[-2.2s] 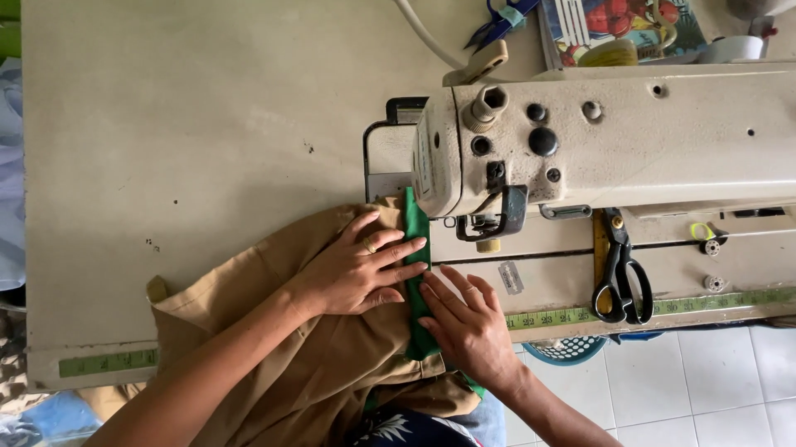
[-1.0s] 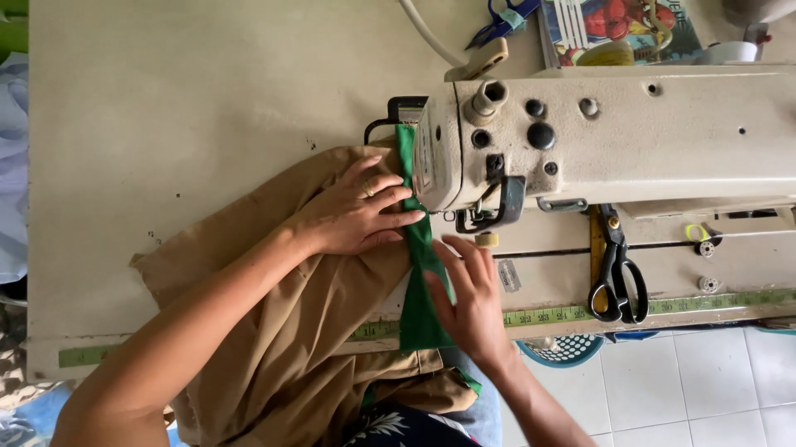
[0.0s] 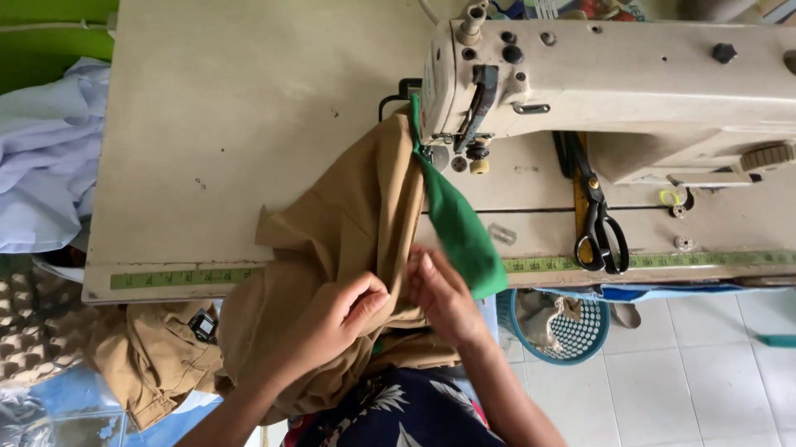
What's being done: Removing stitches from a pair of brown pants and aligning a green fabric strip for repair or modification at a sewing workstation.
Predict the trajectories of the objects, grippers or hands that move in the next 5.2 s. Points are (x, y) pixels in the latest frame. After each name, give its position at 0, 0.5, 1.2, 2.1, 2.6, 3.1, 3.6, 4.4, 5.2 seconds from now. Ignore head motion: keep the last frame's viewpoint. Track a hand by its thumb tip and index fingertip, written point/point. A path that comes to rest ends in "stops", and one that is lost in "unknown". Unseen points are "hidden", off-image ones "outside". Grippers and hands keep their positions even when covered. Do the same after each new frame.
brown pants: (333, 255) (332, 265) (324, 283) (321, 246) (320, 250) (319, 252) (309, 258) (307, 252) (302, 253)
green fabric strip: (448, 214) (441, 217) (441, 217) (472, 206) (450, 232) (442, 239) (407, 233) (416, 221) (413, 217)
left hand: (378, 293)/(374, 299) (239, 247)/(242, 247) (184, 254)/(185, 267) (388, 268)/(391, 230) (432, 239)/(415, 203) (432, 250)/(417, 211) (395, 245)/(390, 217) (397, 253)/(426, 255) (396, 253)/(425, 255)
right hand: (429, 260)/(419, 243) (402, 360)/(388, 338) (423, 325)/(420, 332) (502, 238)/(508, 225) (441, 333)/(438, 326) (439, 332)/(433, 320) (427, 238)/(425, 225) (436, 226)/(439, 217) (434, 207)/(440, 211)

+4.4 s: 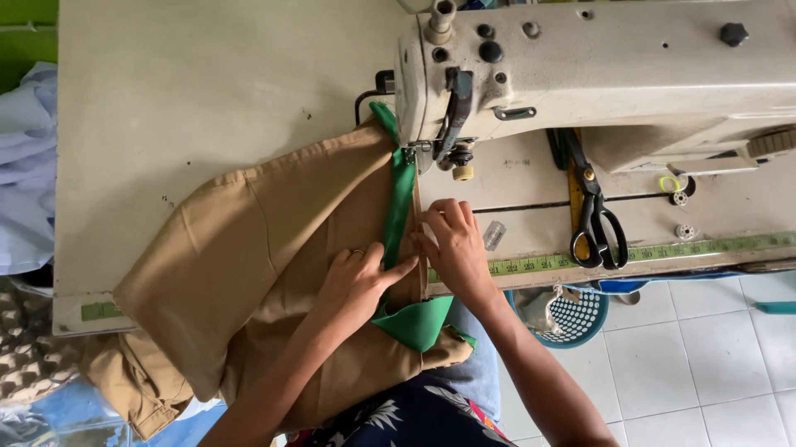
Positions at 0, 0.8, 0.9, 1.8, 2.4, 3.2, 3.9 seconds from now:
right hand: (419, 234)/(421, 223) (415, 212)/(423, 215) (420, 209)/(425, 213) (422, 202)/(429, 203) (418, 192)/(421, 197) (415, 200)/(420, 206) (422, 225)/(419, 229)

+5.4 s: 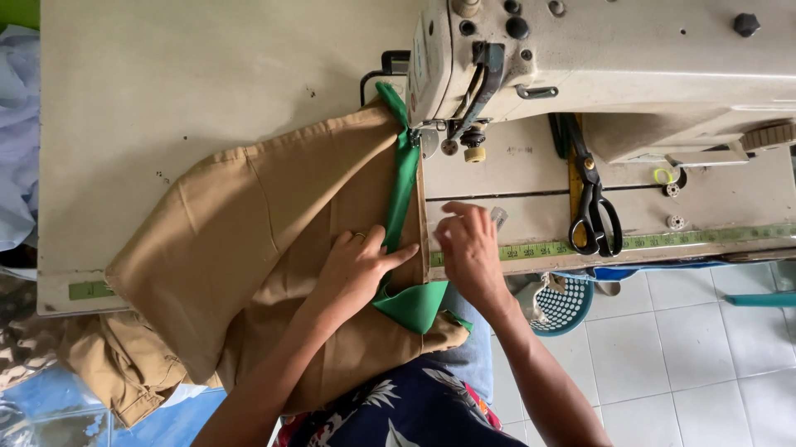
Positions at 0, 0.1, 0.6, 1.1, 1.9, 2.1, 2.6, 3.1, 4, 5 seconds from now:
brown pants: (274, 257) (275, 257) (274, 255) (287, 265) (305, 266) (312, 262) (311, 243) (300, 224) (298, 195) (300, 168)
green fabric strip: (397, 211) (397, 210) (396, 209) (415, 223) (427, 218) (424, 214) (420, 204) (416, 198) (413, 171) (408, 145)
left hand: (381, 249)/(411, 252) (381, 248)/(410, 252) (380, 247)/(409, 251) (413, 272)/(424, 259) (418, 260)/(422, 242) (424, 232)/(434, 212) (414, 248)/(434, 220) (412, 240)/(430, 218) (403, 201)/(420, 181) (394, 157)/(413, 147)
right hand: (440, 235)/(440, 236) (441, 225)/(446, 225) (428, 239)/(435, 240) (486, 260)/(485, 241) (452, 266)/(435, 258) (458, 260)/(433, 256) (454, 262)/(428, 249) (446, 254)/(423, 244) (438, 220)/(419, 213) (429, 277)/(420, 270)

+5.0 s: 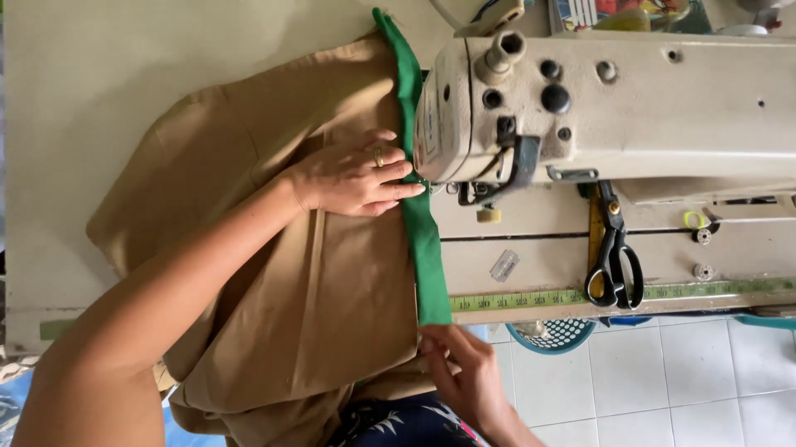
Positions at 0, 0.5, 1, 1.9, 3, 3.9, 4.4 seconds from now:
brown pants: (286, 223) (280, 295) (277, 302) (267, 292) stops
green fabric strip: (413, 180) (450, 315) stops
left hand: (396, 197)/(418, 187) (345, 320)/(355, 290) (341, 324)/(355, 303) (453, 249)/(467, 235) (446, 267)/(445, 267) (426, 265)/(417, 242) (442, 257)/(444, 253)
right hand: (428, 340)/(419, 330) (405, 402)/(400, 395) (468, 382)/(478, 376) (432, 230)/(423, 239) (409, 275)/(403, 260) (514, 335)/(493, 334) (607, 321)/(581, 312)

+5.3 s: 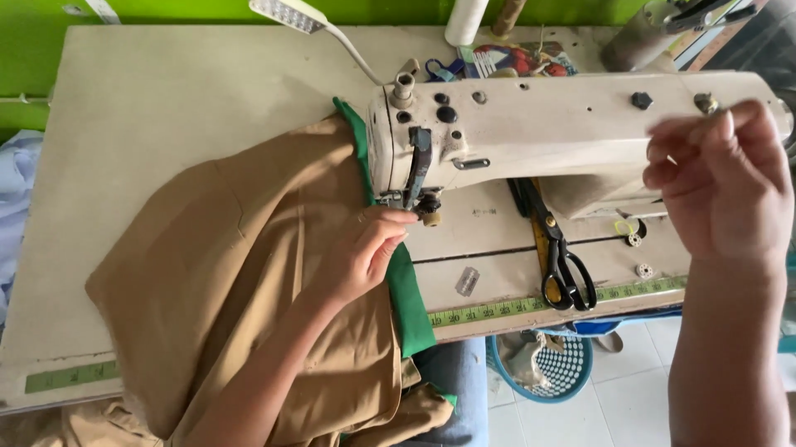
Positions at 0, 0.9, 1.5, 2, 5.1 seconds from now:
black tailor scissors: (558, 250) (558, 250) (562, 243) (572, 269) (487, 227)
left hand: (395, 234)/(401, 235) (411, 365)/(417, 364) (435, 282)/(432, 285) (419, 249)/(422, 258) (367, 200)/(367, 196)
right hand: (709, 124)/(701, 145) (426, 307)/(426, 320) (545, 271)/(548, 266) (585, 314)/(583, 296) (710, 273)/(716, 330)

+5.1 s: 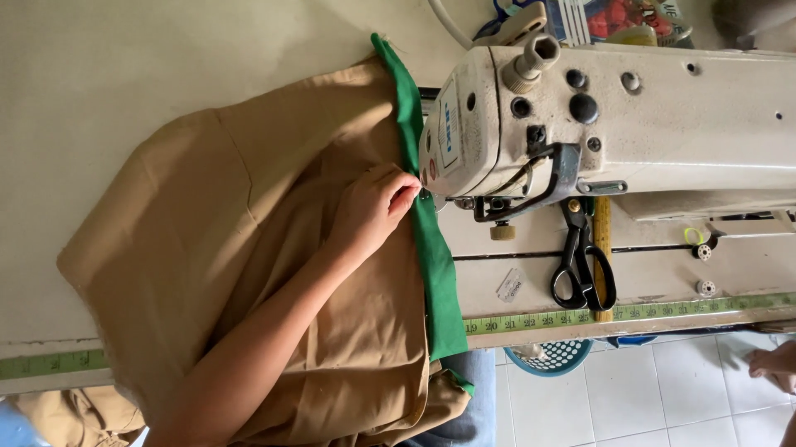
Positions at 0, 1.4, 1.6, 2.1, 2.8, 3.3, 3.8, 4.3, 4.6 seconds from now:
right hand: (790, 305)/(778, 366) (639, 339)/(625, 347) (462, 248)/(463, 257) (421, 188)/(435, 205) (434, 204)/(437, 194) (453, 209)/(456, 202) (469, 217)/(477, 206) (438, 193)/(442, 190) (416, 190)/(426, 190)

